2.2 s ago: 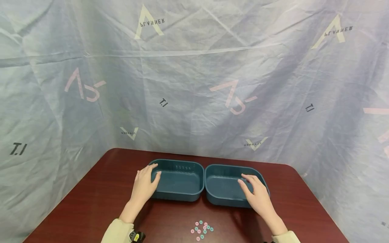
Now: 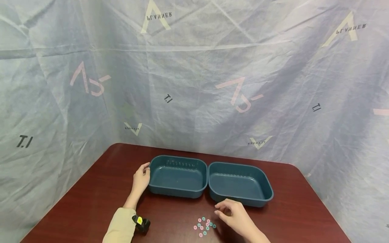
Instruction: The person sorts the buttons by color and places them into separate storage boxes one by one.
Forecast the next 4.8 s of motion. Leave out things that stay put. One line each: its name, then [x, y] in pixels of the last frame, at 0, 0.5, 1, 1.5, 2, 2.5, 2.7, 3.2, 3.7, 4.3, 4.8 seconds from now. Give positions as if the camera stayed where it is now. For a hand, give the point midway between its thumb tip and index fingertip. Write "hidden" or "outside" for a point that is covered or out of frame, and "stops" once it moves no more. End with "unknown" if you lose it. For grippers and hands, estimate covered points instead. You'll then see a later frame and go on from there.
small blue button: [214, 226] [214, 226] [214, 226] [214, 227] [214, 226] [214, 227] [214, 226] [214, 221] [207, 208] [201, 190] [196, 180]
right hand: [215, 212] [214, 221] [213, 225] [213, 229] [214, 228] [215, 228] [215, 227] [216, 222] [209, 209] [202, 191] [198, 181]

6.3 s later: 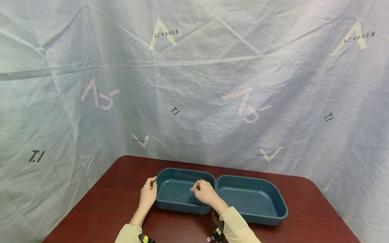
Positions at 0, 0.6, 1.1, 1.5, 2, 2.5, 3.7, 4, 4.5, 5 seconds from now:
small blue button: [191, 190] [190, 191] [190, 200] stops
right hand: [193, 192] [192, 193] [191, 191] [191, 191] [192, 192] [199, 194] [212, 205] [214, 208] [215, 215] [213, 222]

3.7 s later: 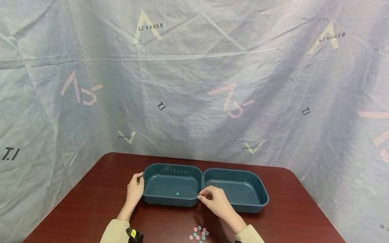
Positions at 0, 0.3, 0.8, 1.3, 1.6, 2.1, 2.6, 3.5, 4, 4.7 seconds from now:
small blue button: [199, 227] [199, 227] [199, 227] [199, 227] [199, 227] [199, 227] [199, 227] [200, 228] [201, 225] [200, 218]
right hand: [198, 197] [200, 200] [201, 206] [200, 213] [199, 217] [198, 221] [199, 226] [200, 230] [202, 226] [201, 218]

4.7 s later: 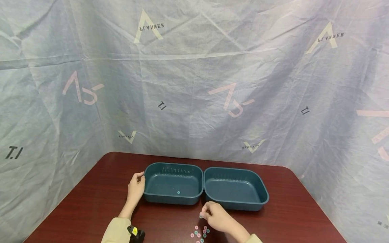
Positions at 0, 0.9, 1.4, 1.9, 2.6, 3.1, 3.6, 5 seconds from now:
small blue button: [201, 216] [194, 200] [192, 189] [188, 184] [184, 183] [184, 183] [182, 190] [182, 190]
right hand: [202, 216] [195, 200] [193, 190] [189, 184] [186, 183] [186, 183] [184, 182] [189, 192]

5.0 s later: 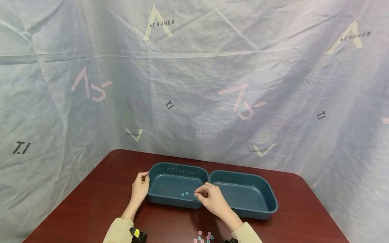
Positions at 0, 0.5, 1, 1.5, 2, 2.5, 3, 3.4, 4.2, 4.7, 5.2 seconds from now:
small blue button: [199, 238] [199, 238] [199, 238] [199, 238] [199, 238] [199, 238] [199, 238] [199, 238] [199, 238] [200, 228] [201, 223]
right hand: [195, 195] [196, 204] [199, 212] [200, 224] [200, 232] [200, 238] [199, 240] [198, 241] [201, 240] [201, 229] [202, 222]

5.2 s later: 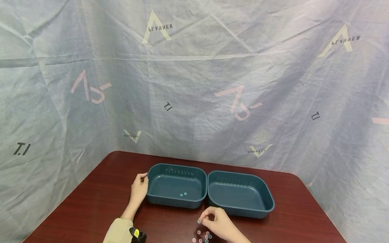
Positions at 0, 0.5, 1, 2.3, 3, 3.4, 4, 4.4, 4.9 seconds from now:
small blue button: [199, 221] [199, 213] [199, 203] [197, 188] [194, 185] [192, 183] [190, 182] [191, 192] [191, 192]
right hand: [200, 221] [201, 212] [200, 203] [198, 189] [196, 186] [194, 184] stops

